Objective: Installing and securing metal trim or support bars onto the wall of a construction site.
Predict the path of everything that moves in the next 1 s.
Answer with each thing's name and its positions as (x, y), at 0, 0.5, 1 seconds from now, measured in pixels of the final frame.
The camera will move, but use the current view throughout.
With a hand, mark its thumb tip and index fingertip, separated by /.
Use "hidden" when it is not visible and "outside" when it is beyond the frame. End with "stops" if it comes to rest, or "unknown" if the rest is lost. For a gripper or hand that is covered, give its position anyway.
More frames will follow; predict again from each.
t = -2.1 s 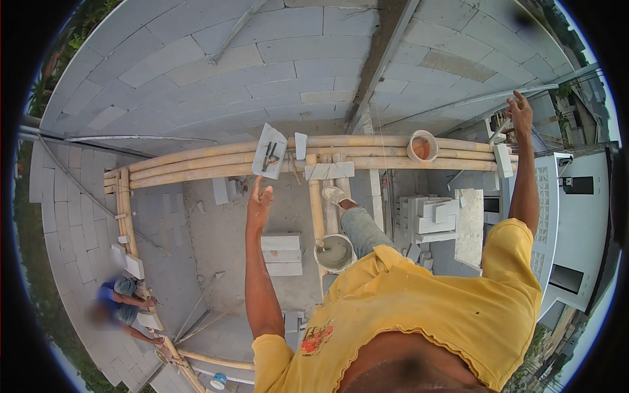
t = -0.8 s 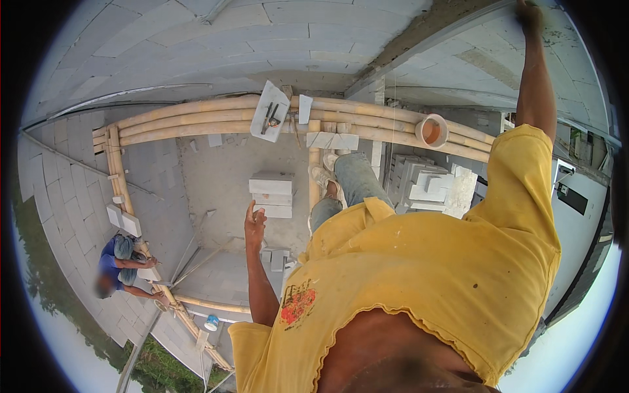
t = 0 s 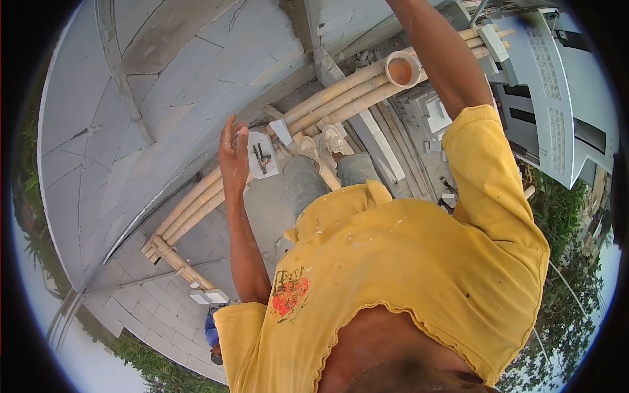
left hand: (245, 129)/(233, 118) outside outside
right hand: outside (400, 213)/(407, 208) (375, 193)/(379, 186)

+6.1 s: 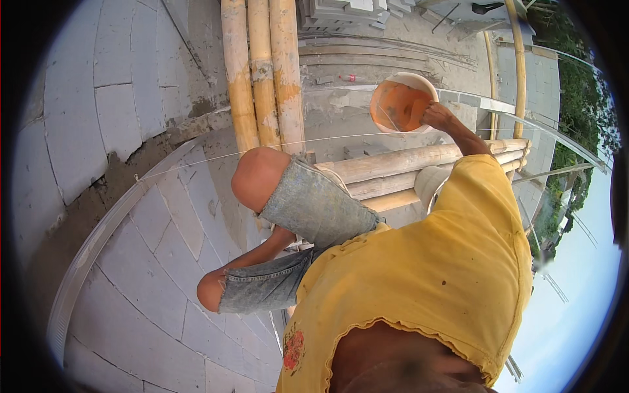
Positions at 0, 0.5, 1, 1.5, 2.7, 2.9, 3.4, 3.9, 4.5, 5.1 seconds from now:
white plastic bucket with orange inside: (404, 104) (487, 69) (498, 148) (384, 174) (409, 176) (437, 199) (508, 247) (525, 209) (602, 169) hidden
right hand: (430, 120)/(429, 123) (493, 92)/(497, 89) (481, 198)/(488, 188) (385, 212)/(387, 205) (404, 197)/(415, 189) (427, 228)/(439, 217) (492, 326)/(504, 302) (552, 228)/(550, 194) (602, 198)/(609, 185) unknown

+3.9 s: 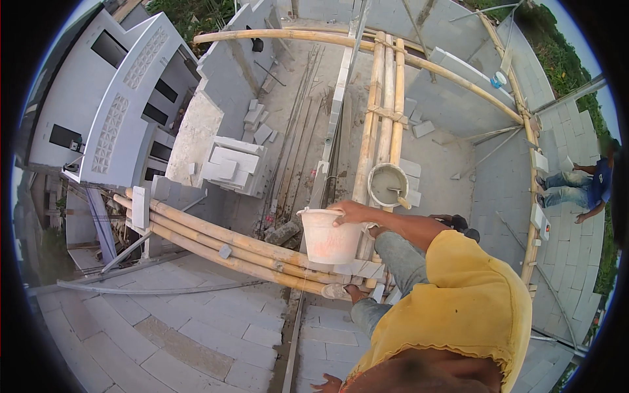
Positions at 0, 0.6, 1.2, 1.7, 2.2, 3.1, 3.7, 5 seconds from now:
white plastic bucket with orange inside: (331, 234) (329, 90) (300, 309) (362, 59) (323, 276) (444, 193) (429, 167) (429, 167)
left hand: (315, 368)/(304, 377) (309, 357)/(297, 366) (309, 366)/(304, 368) (312, 334)/(308, 335) (300, 347)/(297, 347) (287, 327)/(280, 324) (348, 348)/(335, 338) outside
right hand: (337, 227)/(327, 213) (340, 123)/(326, 114) (318, 316)/(311, 301) (362, 48)/(357, 37) (334, 280)/(326, 265) (452, 191)/(456, 177) (406, 289)/(413, 277) (413, 305)/(409, 305)

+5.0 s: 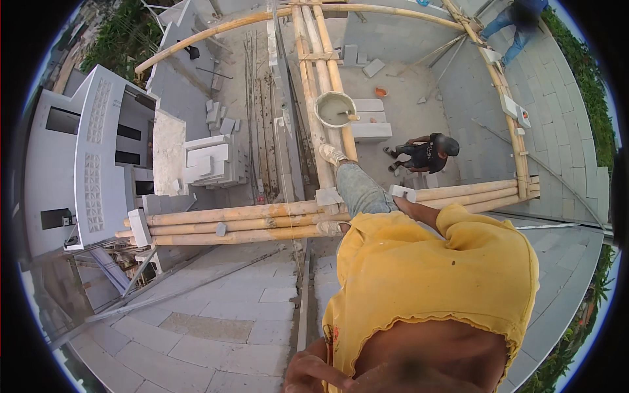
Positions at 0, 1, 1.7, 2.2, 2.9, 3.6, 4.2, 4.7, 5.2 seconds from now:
left hand: outside (345, 375)/(361, 368) (324, 361)/(349, 336) (317, 343)/(396, 314) (346, 249)/(341, 228) (326, 284)/(319, 268) (329, 278)/(322, 262) (321, 241)/(307, 231) (316, 267)/(302, 262)

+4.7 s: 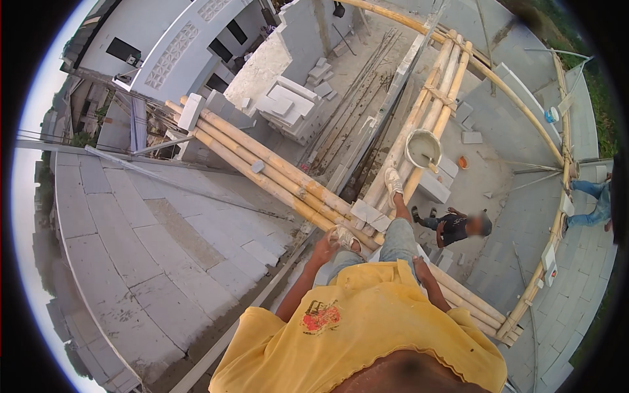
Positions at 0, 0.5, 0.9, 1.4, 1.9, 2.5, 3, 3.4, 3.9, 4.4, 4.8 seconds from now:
left hand: (338, 244)/(333, 227) (315, 260)/(307, 247) (323, 260)/(316, 247) (311, 255)/(305, 243) (332, 244)/(326, 231) (327, 244)/(321, 230) (328, 245)/(323, 232) (327, 247)/(322, 234) (351, 281)/(346, 263) (334, 267)/(329, 254) (319, 256)/(312, 245)
right hand: (415, 255)/(414, 257) (416, 250)/(416, 253) (413, 249)/(413, 251) (408, 251)/(410, 254) (411, 252)/(411, 254) (409, 245)/(416, 246) (396, 252)/(411, 242) (401, 253)/(412, 243) (405, 252)/(415, 242) (401, 246)/(413, 235) (391, 236)/(404, 223)

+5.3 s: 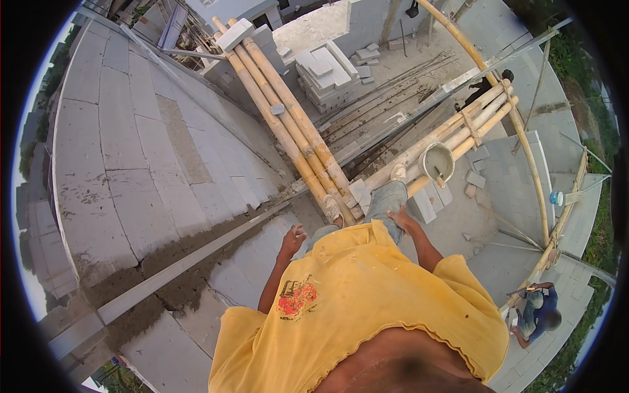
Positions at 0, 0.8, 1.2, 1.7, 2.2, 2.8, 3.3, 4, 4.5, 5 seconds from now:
left hand: (306, 235)/(301, 224) (305, 228)/(300, 216) (307, 248)/(302, 237) (304, 244)/(299, 233) (302, 248)/(299, 238) (300, 242)/(299, 232) (314, 192)/(316, 182) (318, 212)/(319, 204) (323, 196)/(324, 186) (311, 214)/(313, 203)
right hand: (386, 210)/(403, 203) (386, 214)/(400, 208) (385, 216)/(401, 208) (386, 218)/(401, 212) (391, 222)/(398, 228) (395, 225)/(400, 232) (398, 240)/(398, 245) (398, 246)/(398, 251) (397, 245)/(397, 250) (397, 263)/(394, 263)

